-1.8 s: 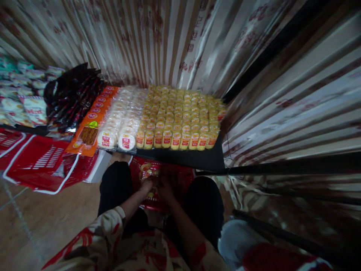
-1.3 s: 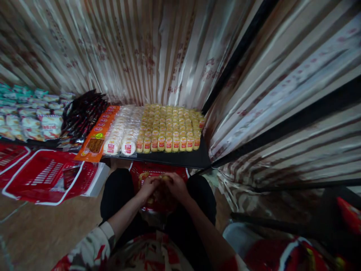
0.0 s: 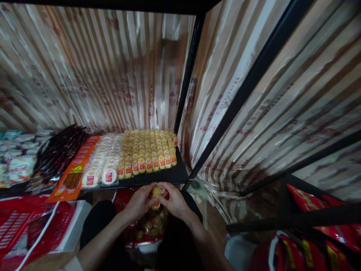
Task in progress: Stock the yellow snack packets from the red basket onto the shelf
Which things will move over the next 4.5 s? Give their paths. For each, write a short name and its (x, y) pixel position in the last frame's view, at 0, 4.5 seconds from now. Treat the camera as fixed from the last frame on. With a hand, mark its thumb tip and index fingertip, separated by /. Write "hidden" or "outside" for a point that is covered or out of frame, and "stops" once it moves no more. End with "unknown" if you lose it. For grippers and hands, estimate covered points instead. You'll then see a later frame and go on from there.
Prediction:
yellow snack packet with red label: (156, 196) (176, 142)

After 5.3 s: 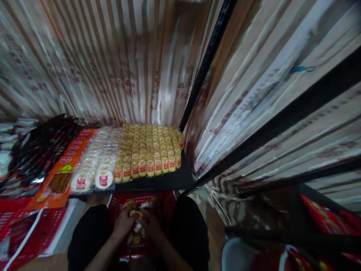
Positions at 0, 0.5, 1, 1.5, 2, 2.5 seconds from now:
yellow snack packet with red label: (136, 215) (147, 203) (159, 193) (172, 162) (186, 141) (185, 141)
left hand: (133, 216)/(135, 208) (146, 208)/(145, 189) (157, 192)/(157, 178) (169, 161)/(167, 152) (183, 142)/(184, 133) (185, 145)/(186, 142)
right hand: (139, 220)/(137, 213) (151, 212)/(152, 206) (166, 202)/(163, 197) (181, 169)/(185, 160) (178, 163)/(181, 155) (177, 163)/(180, 157)

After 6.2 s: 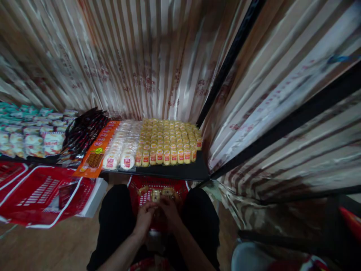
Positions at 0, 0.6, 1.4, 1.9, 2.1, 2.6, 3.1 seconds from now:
yellow snack packet with red label: (156, 197) (165, 199) (168, 190) (177, 167) (186, 154) (201, 143) (200, 147)
left hand: (157, 208)/(157, 205) (155, 205)/(160, 192) (170, 190)/(168, 186) (180, 164)/(176, 163) (187, 154)/(185, 150) (204, 143)/(204, 140) (203, 147)/(200, 144)

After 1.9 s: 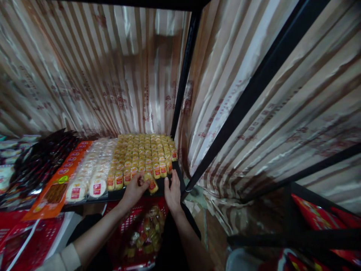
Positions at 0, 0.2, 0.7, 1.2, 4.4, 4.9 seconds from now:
yellow snack packet with red label: (151, 183) (159, 168) (175, 153) (175, 157) stops
left hand: (150, 181)/(147, 179) (158, 168)/(156, 164) (176, 153)/(176, 151) (176, 157)/(174, 155) (132, 216)/(132, 215) (138, 209)/(138, 213)

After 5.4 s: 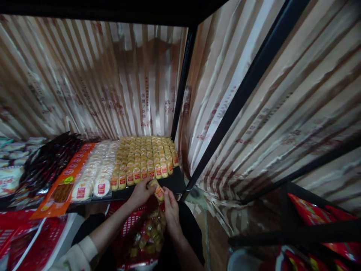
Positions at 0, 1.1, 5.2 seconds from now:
yellow snack packet with red label: (157, 190) (179, 157) (175, 163)
left hand: (155, 185)/(155, 180) (180, 158)/(179, 155) (146, 235)/(145, 233)

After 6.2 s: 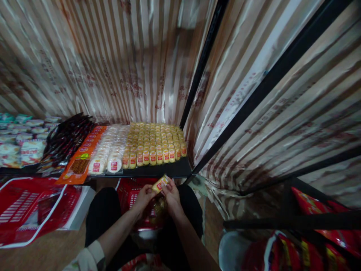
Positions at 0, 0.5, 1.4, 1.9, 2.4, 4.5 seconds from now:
yellow snack packet with red label: (161, 184) (159, 173) (185, 155) (184, 153) (184, 154) (189, 159)
left hand: (157, 192)/(155, 188) (163, 171)/(160, 167) (189, 150)/(185, 149) (185, 150)/(186, 144) (184, 150)/(185, 147) unknown
right hand: (161, 183)/(163, 178) (171, 169)/(171, 163) (185, 163)/(187, 159) (186, 159)/(186, 155) (181, 161)/(185, 154) unknown

